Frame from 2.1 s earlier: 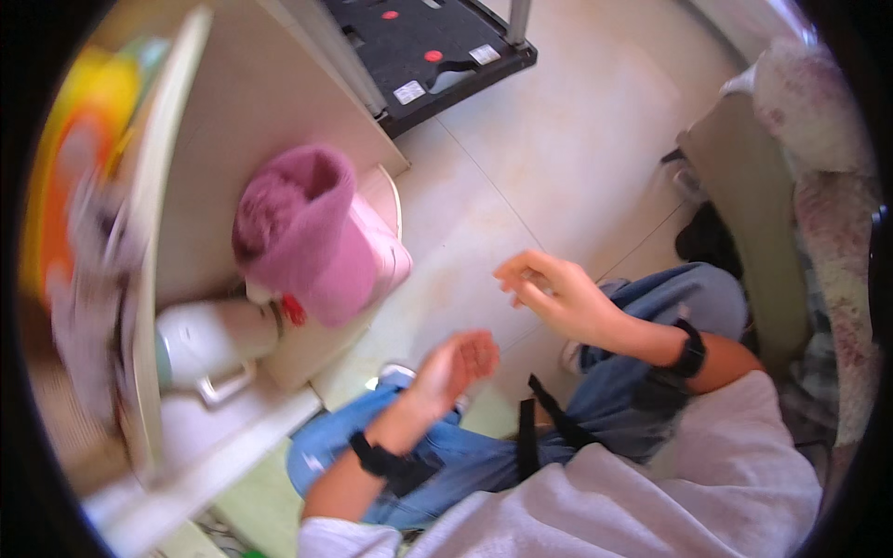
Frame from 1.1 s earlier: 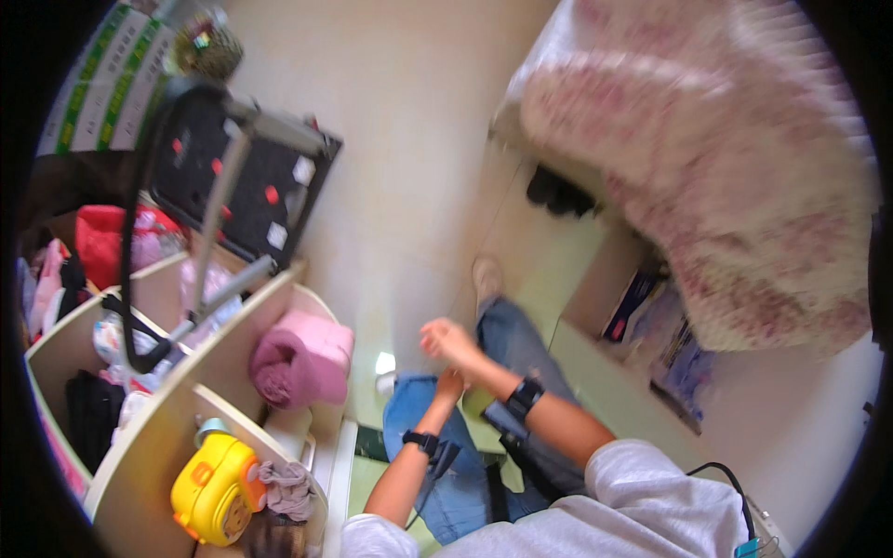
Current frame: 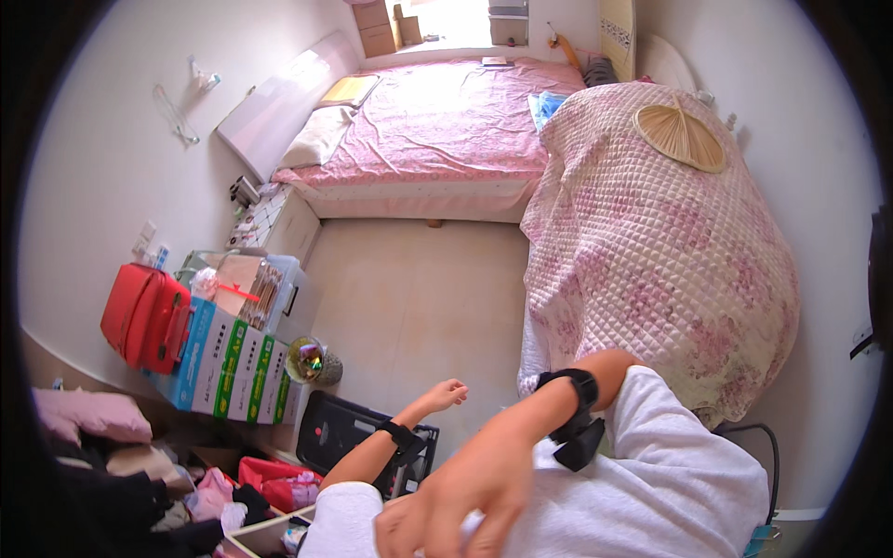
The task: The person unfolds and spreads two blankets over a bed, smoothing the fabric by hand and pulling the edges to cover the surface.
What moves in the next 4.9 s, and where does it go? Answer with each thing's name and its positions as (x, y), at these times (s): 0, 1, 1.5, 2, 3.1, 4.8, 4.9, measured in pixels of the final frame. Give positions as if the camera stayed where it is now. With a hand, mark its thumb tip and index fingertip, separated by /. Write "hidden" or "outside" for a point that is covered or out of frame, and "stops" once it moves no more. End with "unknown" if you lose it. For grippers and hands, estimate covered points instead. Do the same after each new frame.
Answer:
small folded bright blue blanket: (550, 105) (550, 105) (550, 105) (550, 105) (384, 158) (356, 184) (356, 184)
large light teal quilt: (537, 116) (537, 116) (537, 116) (537, 116) (537, 116) (522, 56) (491, 48)
left hand: (467, 389)/(465, 391) (364, 326)/(364, 331) (403, 149)/(403, 154) (456, 139)/(457, 145) (377, 120)/(379, 126) (462, 92)/(463, 98) (453, 89)/(451, 86)
right hand: outside (494, 184)/(491, 191) (508, 134)/(503, 135) (558, 128)/(555, 138) (425, 111)/(423, 117) (489, 53)/(487, 55) (455, 47)/(452, 52)

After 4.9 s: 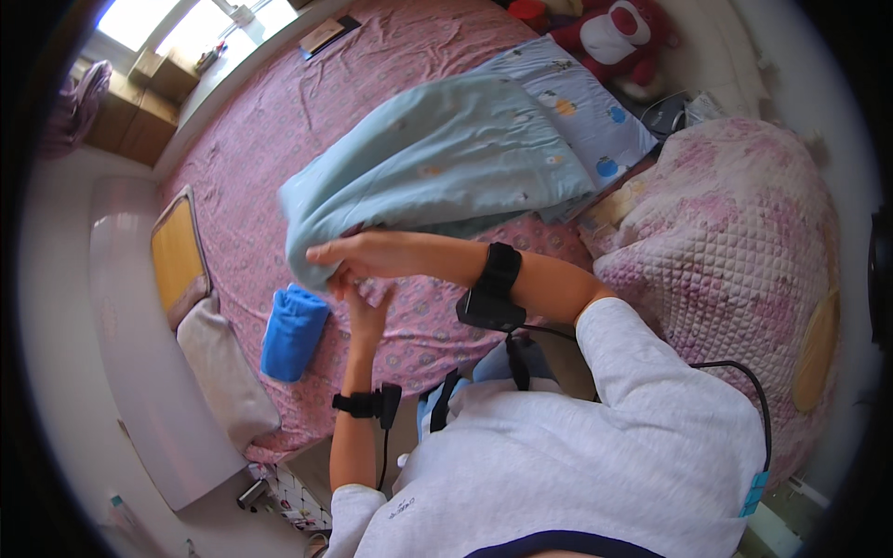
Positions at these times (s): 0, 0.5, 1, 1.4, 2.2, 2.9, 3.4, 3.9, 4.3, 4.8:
large light teal quilt: (440, 160) (369, 272) (291, 298) (275, 289) (367, 278) (379, 272) (361, 286) (354, 293) (374, 313) (364, 305)
left hand: (386, 288)/(367, 272) (241, 343)/(244, 337) (172, 402)/(161, 390) (149, 353)/(145, 341) (277, 345)/(285, 347) (302, 309)/(298, 318) (252, 381)/(260, 372) (259, 386)/(262, 380) (250, 386)/(259, 380) (239, 386)/(234, 381)
right hand: (325, 243)/(332, 266) (395, 318)/(392, 325) (403, 247)/(409, 258) (345, 127)/(337, 133) (442, 282)/(445, 284) (452, 269)/(462, 278) (474, 228)/(472, 230) (528, 200)/(520, 204) (594, 319)/(590, 303) (501, 197)/(505, 196)

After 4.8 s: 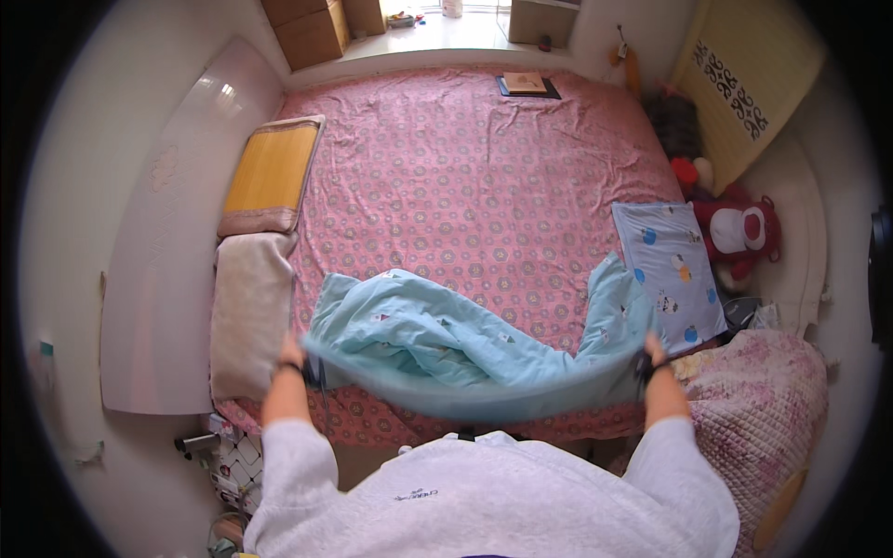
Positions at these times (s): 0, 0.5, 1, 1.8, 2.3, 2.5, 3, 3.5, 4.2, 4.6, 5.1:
large light teal quilt: (467, 349) (294, 60) (420, 79) (432, 317) (434, 312) (435, 308) (460, 222) (456, 315) (450, 306) (409, 252) (216, 137)

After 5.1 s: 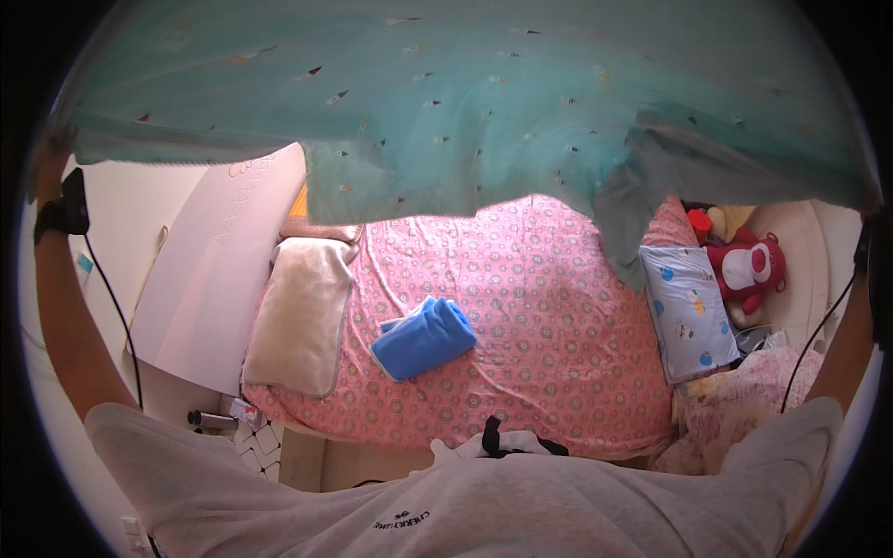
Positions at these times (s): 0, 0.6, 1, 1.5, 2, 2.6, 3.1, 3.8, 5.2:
large light teal quilt: (453, 105) (477, 307) (503, 335) (473, 349) (472, 328) (430, 242) (325, 222) (402, 323) (416, 262)
left hand: (64, 133)/(65, 131) (120, 307)/(140, 290) (286, 406)/(303, 399) (328, 439)/(340, 434) (310, 419)/(323, 414) (281, 198)/(287, 202) (135, 209)/(145, 194) (253, 376)/(253, 374) (294, 213)/(296, 215)

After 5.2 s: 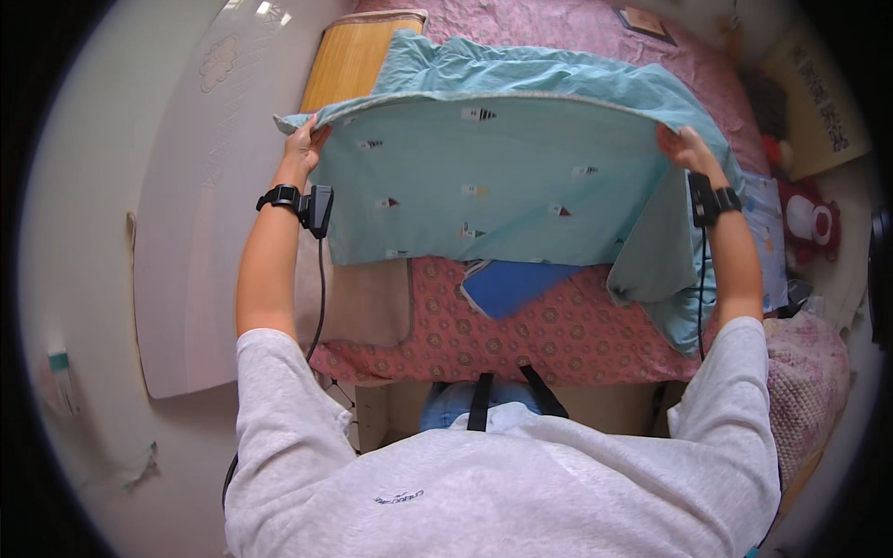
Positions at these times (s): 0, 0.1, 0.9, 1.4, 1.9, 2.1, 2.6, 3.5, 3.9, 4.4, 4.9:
large light teal quilt: (509, 167) (512, 152) (524, 173) (533, 145) (450, 218) (488, 247) (536, 248) (621, 236) (644, 275) (637, 243) (718, 235)
left hand: (316, 117)/(319, 118) (331, 104)/(336, 103) (326, 256)/(319, 265) (276, 183)/(282, 191) (141, 317)/(137, 323) (210, 314)/(211, 323) (470, 313)/(471, 321) (492, 314)/(498, 318) (543, 362)/(548, 342) (529, 325)/(529, 306) (589, 273)/(587, 277)
right hand: (673, 135)/(662, 129) (661, 121)/(650, 114) (599, 254)/(591, 261) (630, 218)/(627, 219) (441, 336)/(436, 338) (443, 332)/(439, 336) (606, 351)/(599, 351) (738, 300)/(732, 297) (733, 419)/(736, 409) (747, 318)/(751, 299) (820, 299)/(818, 293)

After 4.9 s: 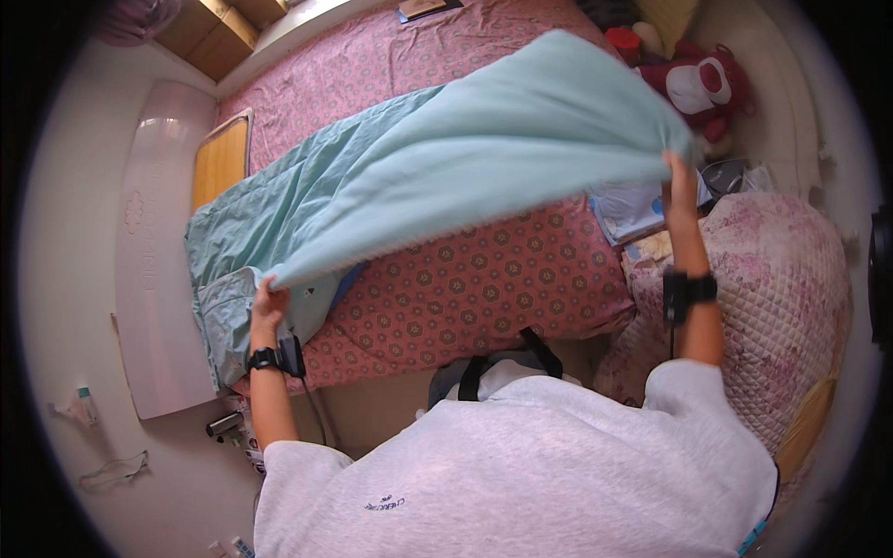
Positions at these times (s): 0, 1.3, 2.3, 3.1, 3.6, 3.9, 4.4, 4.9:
large light teal quilt: (433, 174) (410, 223) (444, 174) (441, 222) (426, 214) (395, 218) (389, 216) (427, 216)
left hand: (271, 277)/(274, 280) (370, 310)/(372, 312) (472, 255)/(452, 224) (473, 251)/(452, 217) (525, 234)/(520, 238) (489, 259)/(490, 254) (502, 254)/(505, 253) (554, 294)/(556, 301)
right hand: (672, 156)/(668, 149) (582, 266)/(579, 271) (544, 52)/(540, 52) (611, 224)/(621, 227) (543, 242)/(545, 231) (530, 238)/(528, 241) (533, 191)/(528, 207) (530, 135)/(527, 140)

